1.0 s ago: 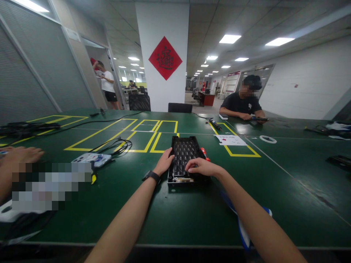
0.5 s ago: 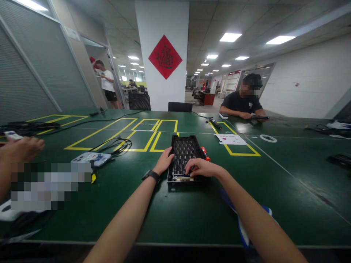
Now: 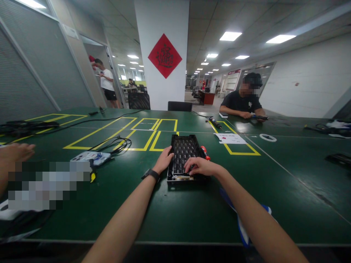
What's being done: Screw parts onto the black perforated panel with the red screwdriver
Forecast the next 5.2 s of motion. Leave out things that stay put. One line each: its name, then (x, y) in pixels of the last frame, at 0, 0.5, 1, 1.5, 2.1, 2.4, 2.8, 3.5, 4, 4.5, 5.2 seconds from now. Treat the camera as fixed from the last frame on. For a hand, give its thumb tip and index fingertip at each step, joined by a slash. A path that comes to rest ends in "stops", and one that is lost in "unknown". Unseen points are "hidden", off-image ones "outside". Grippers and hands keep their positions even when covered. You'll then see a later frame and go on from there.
red and black screwdriver: (206, 154) (206, 156) (210, 142) (208, 144) (203, 143) (202, 143) stops
left hand: (173, 153)/(173, 146) (171, 155)/(173, 147) (172, 153)/(173, 146) (194, 169)/(190, 167) stops
right hand: (190, 176)/(187, 174) (205, 155)/(209, 155) (209, 140)/(203, 145) (205, 147)/(199, 149) (200, 147)/(194, 147) (198, 148)/(192, 147) (197, 148)/(193, 146) (195, 149)/(193, 146) (198, 148)/(194, 145) stops

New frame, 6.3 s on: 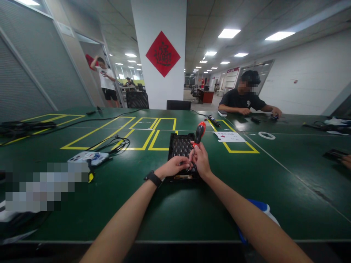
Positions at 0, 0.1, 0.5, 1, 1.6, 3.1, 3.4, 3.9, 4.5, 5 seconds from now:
red and black screwdriver: (197, 140) (198, 140) (197, 140) (198, 141) (198, 141) (198, 141) (204, 140) (201, 144) (198, 144) (204, 143)
left hand: (191, 166)/(190, 168) (191, 167)/(189, 167) (190, 167)/(190, 169) (191, 168)/(189, 168) (191, 167)/(188, 167) (192, 167)/(190, 167) (187, 158)/(189, 153) (181, 151)/(182, 144) (182, 151)/(183, 145) (183, 153)/(187, 151)

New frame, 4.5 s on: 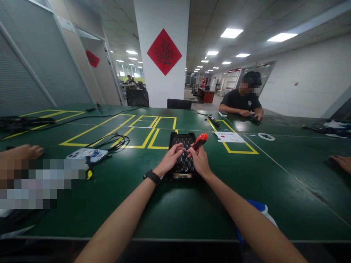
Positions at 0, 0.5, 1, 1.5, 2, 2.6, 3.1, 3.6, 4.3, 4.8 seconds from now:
red and black screwdriver: (198, 144) (204, 143) (213, 149) (208, 146) (209, 147) (208, 146) (208, 146) (208, 146) (210, 146) (206, 143)
left hand: (182, 151)/(183, 144) (183, 152)/(187, 150) (187, 155)/(189, 162) (191, 159)/(191, 169) (191, 160)/(191, 171) (192, 160)/(191, 172) (191, 160)/(191, 171) (190, 158)/(191, 169) (192, 161)/(191, 169) (194, 166)/(193, 167)
right hand: (192, 149)/(192, 146) (198, 146)/(198, 144) (211, 144)/(209, 149) (204, 145)/(203, 150) (205, 145)/(203, 150) (203, 145)/(202, 150) (203, 145)/(202, 151) (203, 145)/(202, 151) (205, 145)/(203, 150) (203, 144)/(198, 148)

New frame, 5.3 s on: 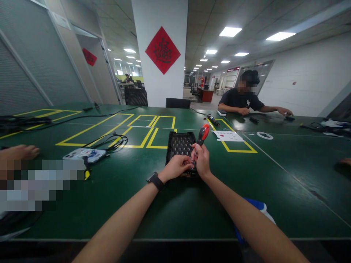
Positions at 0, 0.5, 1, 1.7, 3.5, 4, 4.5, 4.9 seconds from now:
red and black screwdriver: (201, 141) (202, 140) (200, 141) (201, 141) (194, 139) (194, 139) (193, 136) (198, 140)

